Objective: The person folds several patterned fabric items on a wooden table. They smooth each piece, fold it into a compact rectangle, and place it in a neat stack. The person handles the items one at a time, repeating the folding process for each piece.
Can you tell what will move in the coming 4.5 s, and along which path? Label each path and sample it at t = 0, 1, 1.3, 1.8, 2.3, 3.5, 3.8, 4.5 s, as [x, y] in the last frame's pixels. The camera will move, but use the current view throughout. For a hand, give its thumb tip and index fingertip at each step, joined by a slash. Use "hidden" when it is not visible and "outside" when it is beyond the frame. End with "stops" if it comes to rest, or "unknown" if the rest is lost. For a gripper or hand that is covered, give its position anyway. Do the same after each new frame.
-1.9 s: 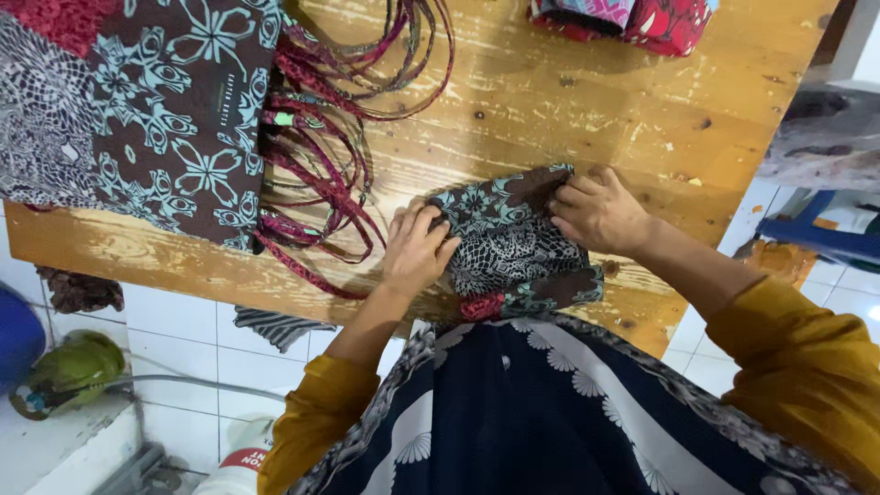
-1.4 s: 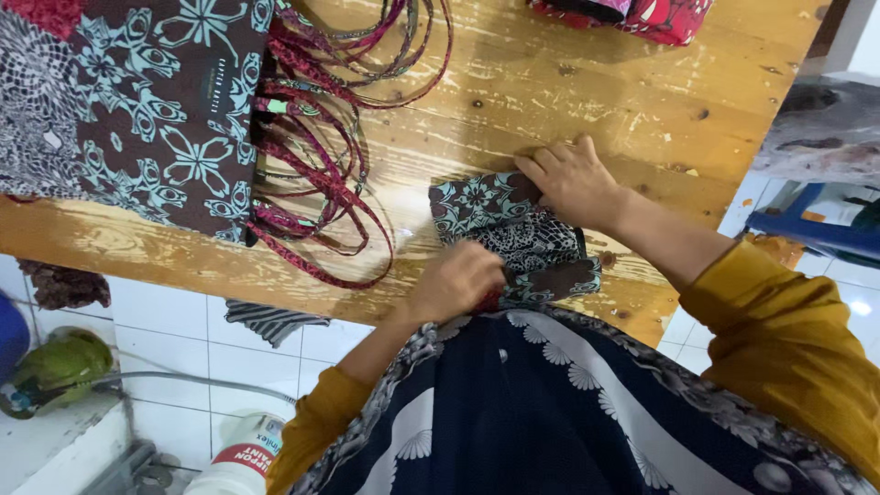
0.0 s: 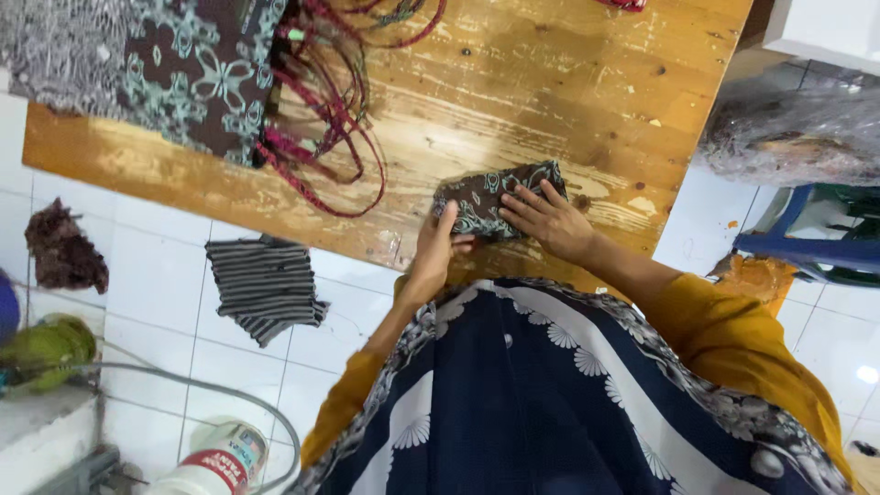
brown floral patchwork fabric bag: [496, 201] [495, 222] [489, 195] [502, 194] [508, 187] [511, 210] [515, 207] [517, 200]
left hand: [451, 213]/[457, 211] [465, 241]/[446, 207] [443, 255]/[450, 252] [482, 208]/[467, 160] [498, 189]/[489, 162] [512, 163]/[519, 155] [521, 160]/[527, 148] [495, 219]/[484, 174]
right hand: [537, 235]/[502, 212] [542, 227]/[518, 172] [526, 180]/[509, 172] [531, 200]/[528, 171] [536, 172]/[542, 171] [553, 180]/[540, 164] [544, 163]/[541, 155] [537, 164]/[539, 149]

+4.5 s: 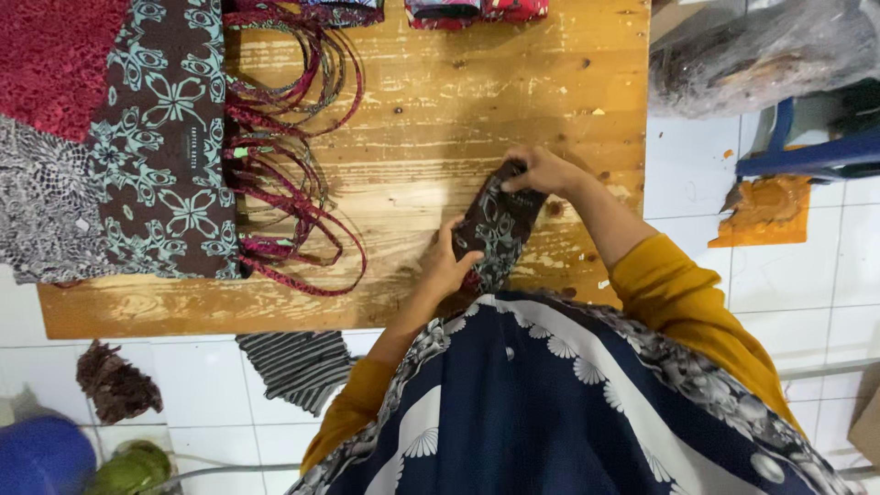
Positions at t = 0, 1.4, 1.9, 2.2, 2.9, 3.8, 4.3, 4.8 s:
brown floral patchwork fabric bag: [498, 228] [483, 247] [424, 210] [355, 152] [323, 95] [383, 109] [457, 181] [452, 135]
brown floral patchwork fabric bag: hidden outside outside outside outside outside outside [338, 83]
left hand: [482, 253]/[460, 213] [462, 227]/[468, 218] [397, 173]/[398, 157] [348, 155]/[328, 118] [305, 137]/[302, 103] outside outside [318, 105]/[327, 76]
right hand: [507, 189]/[506, 174] [495, 230]/[487, 229] [429, 198]/[427, 170] [345, 99]/[351, 86] [317, 39]/[323, 30] [389, 88]/[395, 82] [470, 166]/[478, 156] [455, 136]/[468, 117]

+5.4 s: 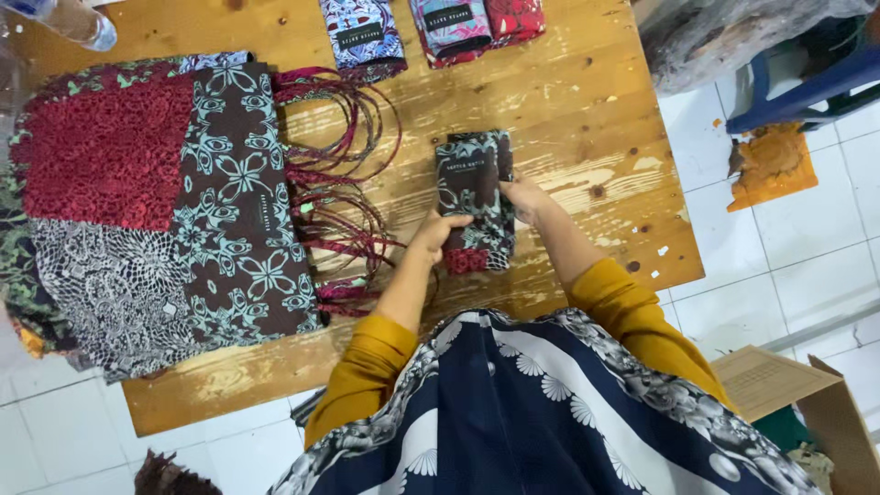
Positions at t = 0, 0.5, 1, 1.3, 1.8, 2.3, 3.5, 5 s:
brown floral patchwork fabric bag: [503, 195] [492, 201] [486, 193] [491, 193] [489, 190] [490, 194] [432, 218] [448, 248]
brown floral patchwork fabric bag: [470, 205] [489, 196] [554, 180] [556, 180] [543, 181] [554, 173] stops
left hand: [474, 218]/[472, 200] [469, 194]/[451, 182] [474, 205]/[451, 196] [486, 208]/[457, 199] [490, 213]/[467, 192] [482, 213]/[470, 195] [375, 242]/[374, 209] [460, 258]/[437, 227]
right hand: [488, 180]/[482, 174] [502, 189]/[499, 183] [568, 161]/[584, 131] [551, 147]/[554, 130] [547, 166]/[574, 135] [539, 188]/[543, 159] [482, 204]/[479, 188] [468, 238]/[444, 225]

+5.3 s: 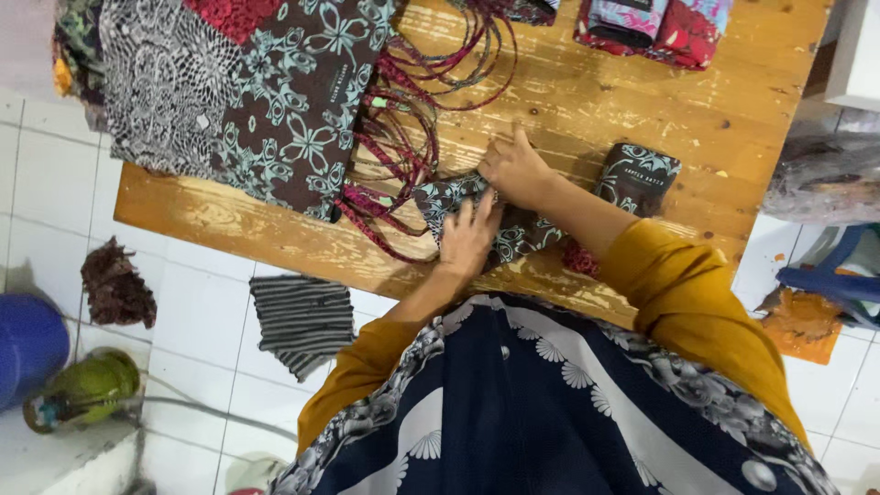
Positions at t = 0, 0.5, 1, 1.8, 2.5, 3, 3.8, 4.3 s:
brown floral patchwork fabric bag: [492, 217] [489, 226] [489, 213] [485, 191] [483, 209] [481, 203] [487, 204] [488, 204]
left hand: [481, 230]/[496, 202] [453, 228]/[451, 220] [483, 237]/[477, 224] [473, 222]/[463, 187] [434, 206]/[416, 190] [427, 209]/[430, 171] [422, 210]/[426, 173] [425, 217]/[428, 174]
right hand: [495, 175]/[489, 162] [506, 211]/[504, 206] [514, 179]/[490, 162] [492, 151]/[468, 120] [507, 212]/[476, 200] [502, 224]/[495, 187] [557, 146]/[557, 137] [532, 147]/[539, 132]

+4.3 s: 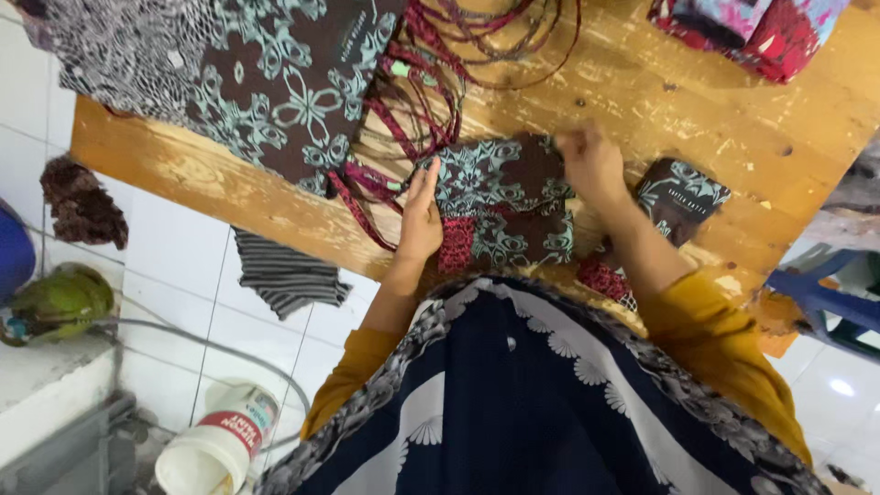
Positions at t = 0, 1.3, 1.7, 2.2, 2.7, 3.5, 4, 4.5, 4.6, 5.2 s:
brown floral patchwork fabric bag: [498, 202] [496, 206] [495, 206] [494, 206] [494, 216] [497, 244] [499, 252] [490, 250] [487, 247] [494, 250]
left hand: [427, 206]/[436, 162] [481, 228]/[481, 205] [471, 232]/[476, 194] [474, 222]/[476, 194] [477, 229]/[474, 206] [444, 258]/[445, 238] [450, 277]/[431, 233] [476, 301]/[478, 261] [469, 296]/[474, 259] [446, 262]/[449, 224]
right hand: [557, 144]/[568, 127] [513, 201]/[493, 138] [535, 195]/[530, 169] [523, 218]/[514, 149] [529, 199]/[522, 187] [541, 279]/[546, 257] [537, 286]/[546, 249] [487, 238]/[512, 200] [503, 230]/[528, 196] [539, 247]/[542, 214]

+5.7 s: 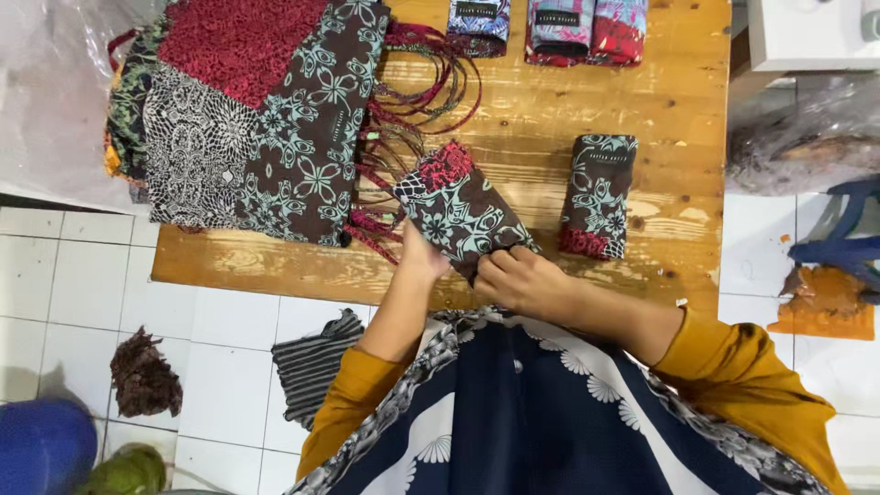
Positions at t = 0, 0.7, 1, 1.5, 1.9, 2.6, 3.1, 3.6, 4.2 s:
brown floral patchwork fabric bag: [465, 216] [473, 199] [479, 202] [489, 271] [506, 233] [537, 187] [539, 180] [539, 185] [612, 141]
brown floral patchwork fabric bag: [598, 195] [598, 195] [598, 195] [598, 195] [598, 195] [592, 195] [608, 173] [593, 192] [665, 152]
left hand: [426, 186]/[456, 181] [419, 185]/[418, 171] [418, 203]/[409, 188] [472, 286]/[479, 258] [498, 243]/[495, 215] [536, 191]/[520, 168] [534, 194]/[530, 160] [537, 194]/[527, 159] [612, 144]/[608, 108]
right hand: [496, 291]/[485, 280] [549, 234]/[546, 221] [545, 218]/[564, 173] [518, 232]/[510, 213] [575, 174]/[581, 147] [607, 175]/[622, 177] [555, 172]/[572, 137] [599, 179]/[612, 176] [675, 137]/[680, 134]

